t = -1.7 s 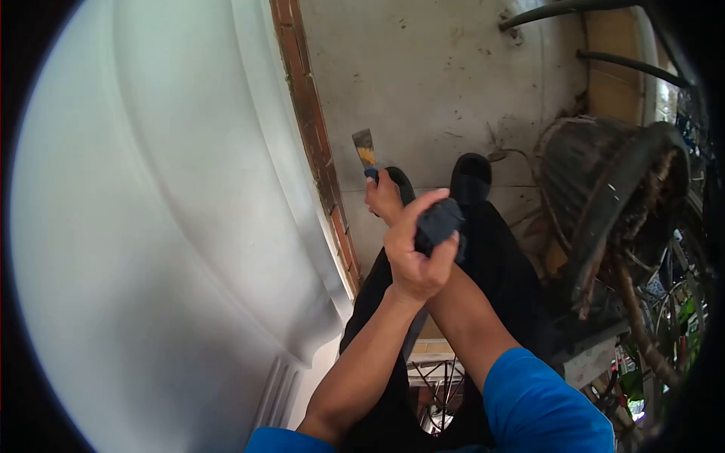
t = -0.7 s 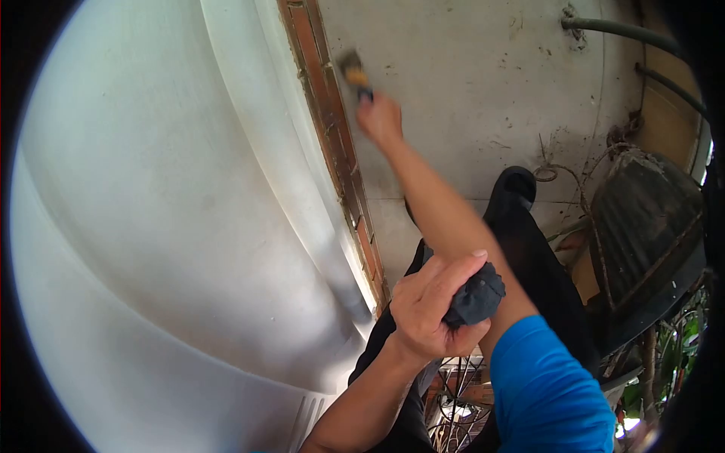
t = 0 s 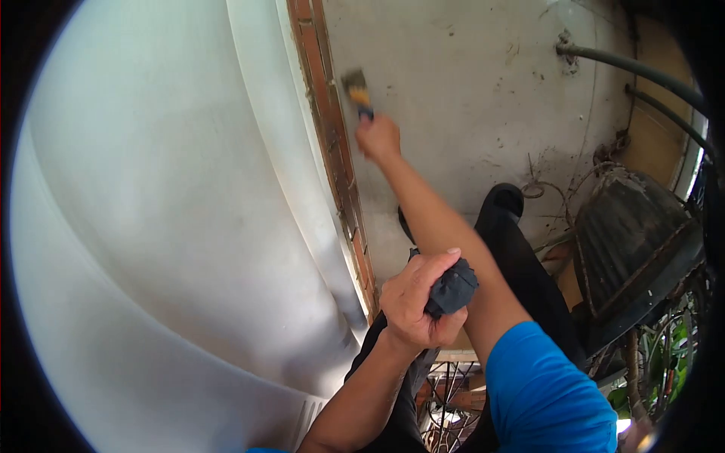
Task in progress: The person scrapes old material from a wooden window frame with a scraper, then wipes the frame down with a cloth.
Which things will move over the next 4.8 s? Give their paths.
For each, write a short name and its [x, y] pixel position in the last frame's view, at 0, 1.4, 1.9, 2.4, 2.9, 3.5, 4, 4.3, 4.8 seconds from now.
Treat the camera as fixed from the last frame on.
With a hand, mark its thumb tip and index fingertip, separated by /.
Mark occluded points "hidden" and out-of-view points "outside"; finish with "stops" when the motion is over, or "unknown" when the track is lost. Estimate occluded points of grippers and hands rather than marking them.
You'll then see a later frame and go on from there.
metal scraper with blue and black handle: [360, 96] [370, 121] [352, 30] [441, 162] [444, 29] [351, 43] [370, 23] [416, 81] [440, 71]
dark gray cloth: [453, 287] [446, 278] [432, 276] [488, 318] [611, 49] outside [462, 34] [467, 69] [485, 79]
left hand: [457, 290]/[451, 248] [453, 283]/[445, 238] [438, 281]/[429, 240] [499, 328]/[495, 281] [615, 75]/outside [505, 0]/outside [471, 58]/outside [473, 91]/[465, 19] [488, 94]/[475, 24]
right hand: [361, 117]/[366, 131] [374, 140]/[376, 147] [355, 49]/[362, 70] [444, 192]/[443, 198] [437, 54]/[435, 62] [353, 60]/[363, 66] [361, 41]/[367, 51] [412, 106]/[419, 118] [442, 97]/[446, 108]

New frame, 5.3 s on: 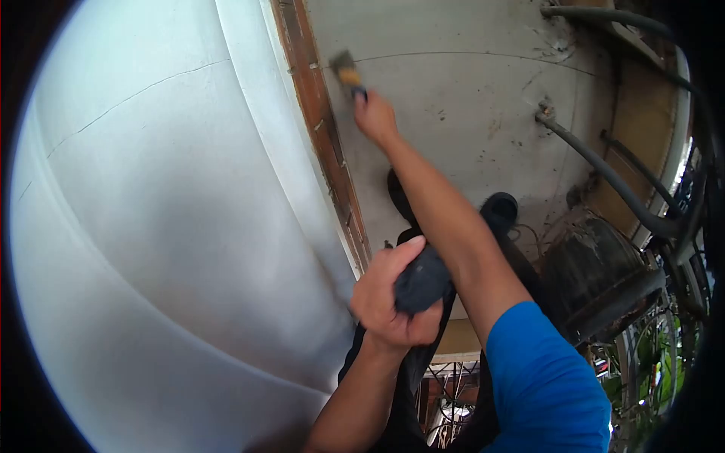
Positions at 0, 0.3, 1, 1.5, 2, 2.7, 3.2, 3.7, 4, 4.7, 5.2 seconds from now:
metal scraper with blue and black handle: [351, 78] [349, 95] [356, 134] [459, 147] [508, 187] [603, 130] [599, 21] outside outside outside [582, 104]
dark gray cloth: [421, 282] [420, 280] [416, 257] [431, 235] [455, 222] [433, 2] hidden outside outside outside [335, 109]
left hand: [423, 283]/[409, 244] [425, 281]/[408, 238] [428, 264]/[404, 225] [442, 239]/[416, 209] [462, 233]/[441, 208] [441, 2]/outside unknown
right hand: [356, 95]/[364, 100] [355, 113]/[361, 114] [363, 152]/[370, 153] [449, 173]/[445, 177] [479, 229]/[487, 227] [582, 209]/[584, 208] [592, 42]/[599, 64] unknown

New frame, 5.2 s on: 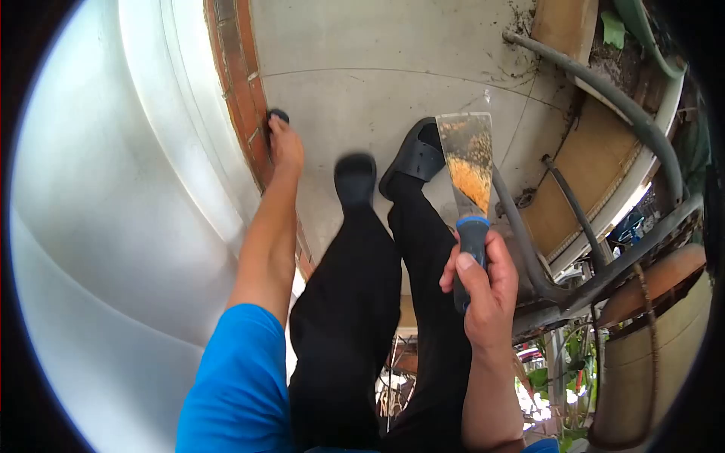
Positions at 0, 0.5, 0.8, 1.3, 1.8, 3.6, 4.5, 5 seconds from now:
metal scraper with blue and black handle: [471, 196] [418, 306] [410, 290] [401, 305] [397, 317] [381, 319] [400, 376] [406, 452]
dark gray cloth: [278, 118] [281, 136] [293, 178] [327, 260] [306, 201] [313, 257] [368, 359] [392, 439]
left hand: [285, 131]/[273, 116] [290, 148]/[278, 133] [298, 187]/[289, 180] [327, 266]/[323, 259] [308, 212]/[300, 198] [323, 255]/[319, 256] [356, 361]/[364, 351] [393, 429]/[391, 420]
right hand: [462, 255]/[457, 239] [398, 345]/[400, 323] [395, 312]/[397, 299] [395, 323]/[397, 317] [390, 333]/[392, 325] [376, 333]/[379, 327] [390, 384]/[394, 378] outside/[402, 448]

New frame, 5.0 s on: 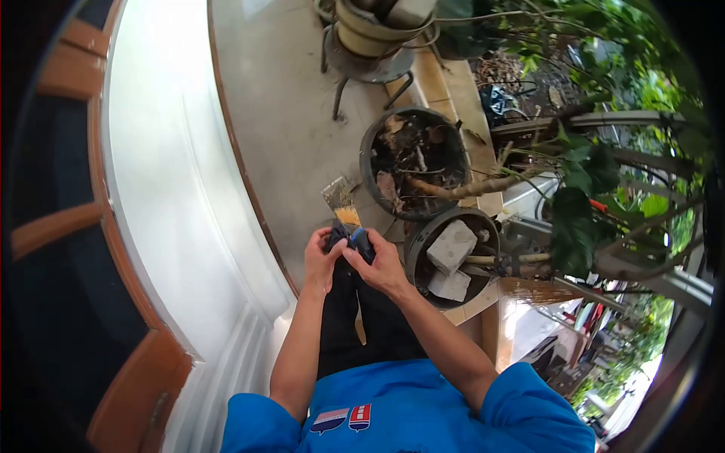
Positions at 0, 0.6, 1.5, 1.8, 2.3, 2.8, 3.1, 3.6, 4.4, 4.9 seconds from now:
metal scraper with blue and black handle: [349, 217] [447, 230] [513, 209] [510, 228] [355, 132] [286, 338] [382, 248] [361, 246] [493, 212] [473, 215]
dark gray cloth: [340, 238] [398, 284] [415, 311] [377, 324] [242, 342] [275, 173] [169, 260] [214, 317] [386, 278] [367, 291]
left hand: [343, 240]/[335, 229] [387, 292]/[399, 260] [346, 292]/[358, 269] [298, 279]/[298, 233] [212, 414]/[223, 147] [129, 149]/[130, 125] [141, 239]/[166, 176] [112, 275]/[145, 232] [269, 263]/[282, 223] [304, 277]/[307, 266]
right hand: [350, 251]/[357, 240] [415, 276]/[428, 263] [448, 282]/[472, 258] [447, 319]/[473, 282] [345, 285]/[356, 222] [305, 362]/[312, 346] [342, 314]/[347, 294] [334, 319]/[343, 291] [473, 287]/[503, 254] [415, 280]/[443, 258]

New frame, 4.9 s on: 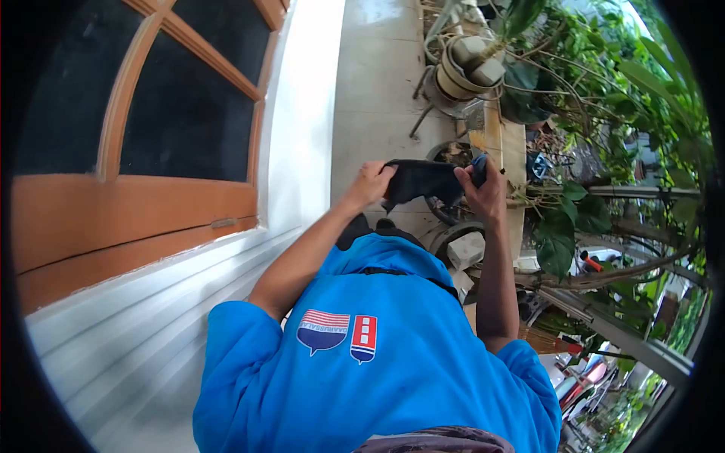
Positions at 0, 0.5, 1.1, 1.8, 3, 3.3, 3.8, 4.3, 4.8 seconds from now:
metal scraper with blue and black handle: [478, 152] [404, 158] [389, 99] [383, 82] [279, 121] [278, 125] [277, 122] [264, 123] [268, 125]
dark gray cloth: [424, 182] [359, 180] [326, 148] [295, 139] [296, 125] [294, 120] [300, 120] [279, 113] [266, 123]
left hand: [395, 168]/[395, 169] [342, 166]/[355, 162] [305, 134]/[316, 132] [279, 117]/[288, 120] [274, 125]/[286, 127] [272, 116]/[280, 119] [270, 115]/[284, 123] [265, 119]/[275, 129] [268, 121]/[279, 133]
right hand: [449, 173]/[463, 171] [385, 185]/[396, 170] [384, 110]/[383, 113] [385, 89]/[383, 91] [295, 116]/[292, 109] [293, 115]/[287, 114] [302, 108]/[299, 113] [280, 96]/[280, 97] [271, 101]/[270, 102]

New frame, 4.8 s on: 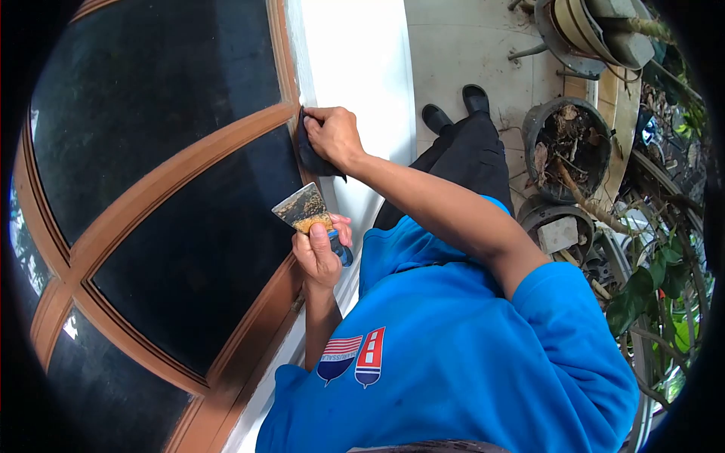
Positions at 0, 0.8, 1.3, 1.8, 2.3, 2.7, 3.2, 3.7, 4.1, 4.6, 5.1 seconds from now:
metal scraper with blue and black handle: [316, 224] [305, 207] [287, 206] [286, 211] [284, 209] [284, 206] [285, 196] [286, 197] [286, 200] [286, 202] [273, 220]
dark gray cloth: [314, 151] [311, 140] [300, 134] [279, 154] [291, 121] [295, 25] [289, 32] [293, 21] [260, 9] [257, 12] [95, 150]
left hand: [314, 226]/[336, 223] [304, 208]/[325, 205] [289, 206]/[309, 201] [288, 214]/[308, 204] [286, 209]/[307, 205] [287, 210]/[304, 207] [287, 201]/[306, 200] [288, 203]/[306, 201] [290, 205]/[307, 203] [283, 208]/[306, 205] [272, 222]/[294, 213]
right hand: [309, 115]/[309, 107] [309, 112]/[308, 105] [305, 114]/[305, 105] [286, 125]/[282, 115] [291, 98]/[286, 92] [279, 2]/outside outside [259, 25]/[253, 4] [261, 17]/outside [260, 16]/outside [125, 134]/[85, 145]

